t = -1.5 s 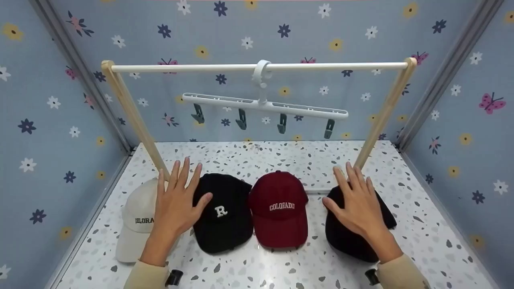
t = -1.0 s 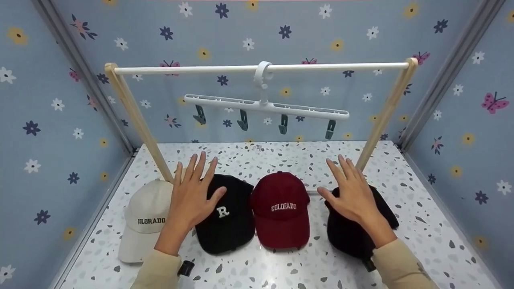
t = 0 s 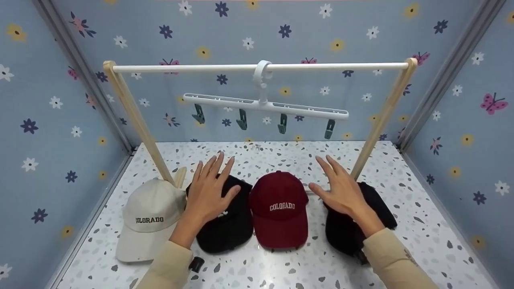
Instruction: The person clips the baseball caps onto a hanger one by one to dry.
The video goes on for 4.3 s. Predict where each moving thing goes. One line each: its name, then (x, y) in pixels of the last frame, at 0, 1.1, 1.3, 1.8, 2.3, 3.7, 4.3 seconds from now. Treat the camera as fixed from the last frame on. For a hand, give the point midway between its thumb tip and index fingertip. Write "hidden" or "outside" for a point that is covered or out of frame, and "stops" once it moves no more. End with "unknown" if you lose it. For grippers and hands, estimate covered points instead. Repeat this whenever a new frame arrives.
left hand: (230, 168) (246, 164) (248, 164) (247, 165) (252, 166) unknown
right hand: (307, 166) (296, 165) (294, 165) (290, 166) (290, 167) (283, 170) (279, 168)

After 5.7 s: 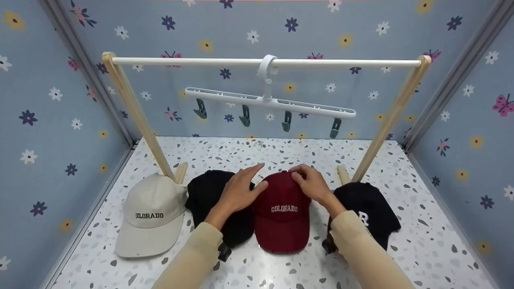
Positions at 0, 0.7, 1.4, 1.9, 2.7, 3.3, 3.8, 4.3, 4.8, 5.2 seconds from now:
red Colorado baseball cap: (282, 211) (283, 207) (287, 204) (291, 201) (292, 200) (297, 196) (303, 194) (309, 192) (319, 187) (322, 183)
left hand: (260, 169) (265, 169) (270, 168) (272, 169) (279, 169) (288, 167) (295, 165) (302, 162) (310, 156) (315, 152)
right hand: (285, 168) (286, 165) (288, 163) (291, 163) (297, 164) (306, 165) (313, 165) (322, 163) (331, 159) (336, 154)

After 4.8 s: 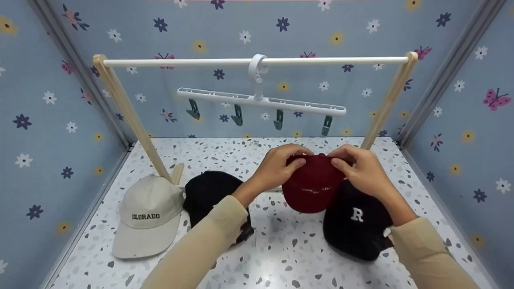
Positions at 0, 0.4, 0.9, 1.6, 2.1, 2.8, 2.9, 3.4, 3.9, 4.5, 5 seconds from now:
red Colorado baseball cap: (312, 184) (315, 180) (318, 176) (323, 174) (325, 173) (325, 173) (325, 173) (324, 174) (321, 174) stops
white hanger with green clips: (259, 100) (259, 100) (259, 100) (259, 100) (259, 100) (259, 100) (259, 100) (253, 103) (251, 102) stops
left hand: (303, 153) (308, 149) (310, 144) (309, 141) (310, 132) (322, 118) (322, 117) (318, 116) stops
right hand: (324, 156) (328, 151) (333, 146) (336, 143) (337, 143) (337, 143) (338, 143) (334, 143) (330, 141) (329, 137) (327, 135)

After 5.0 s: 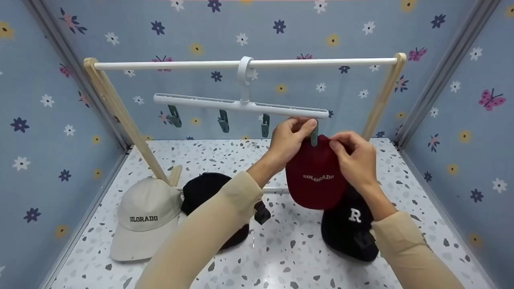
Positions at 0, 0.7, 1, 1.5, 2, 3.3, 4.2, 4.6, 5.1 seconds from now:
red Colorado baseball cap: (316, 173) (309, 174) (307, 173) (300, 173) (295, 173) (283, 170) stops
white hanger with green clips: (244, 105) (245, 102) (246, 103) (244, 102) (242, 101) (233, 98) stops
left hand: (310, 118) (306, 125) (305, 127) (303, 128) (298, 129) (278, 137) (234, 153) (217, 159) (203, 163)
right hand: (324, 136) (318, 141) (318, 141) (315, 142) (310, 143) (304, 153) (295, 164) (285, 169) (279, 172)

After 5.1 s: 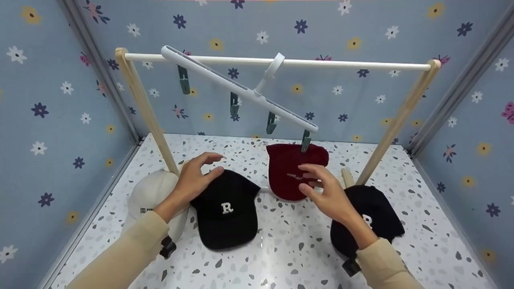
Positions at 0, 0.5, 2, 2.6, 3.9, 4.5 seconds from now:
left hand: (217, 159) (212, 160) (203, 164) (207, 168) (209, 166) (215, 166)
right hand: (294, 173) (284, 177) (274, 183) stops

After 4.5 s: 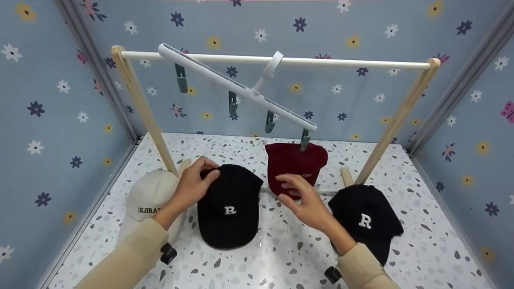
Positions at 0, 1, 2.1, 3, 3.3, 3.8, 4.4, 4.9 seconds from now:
black baseball cap with white R: (229, 206) (235, 200) (247, 202) (251, 198) (252, 194) (251, 190) (252, 184) (251, 180)
left hand: (213, 165) (231, 166) (244, 168) (245, 162) (245, 158) (245, 152) (245, 146) (245, 141)
right hand: (272, 183) (270, 177) (261, 166) (263, 163) (263, 160) (266, 154) (267, 148) (269, 143)

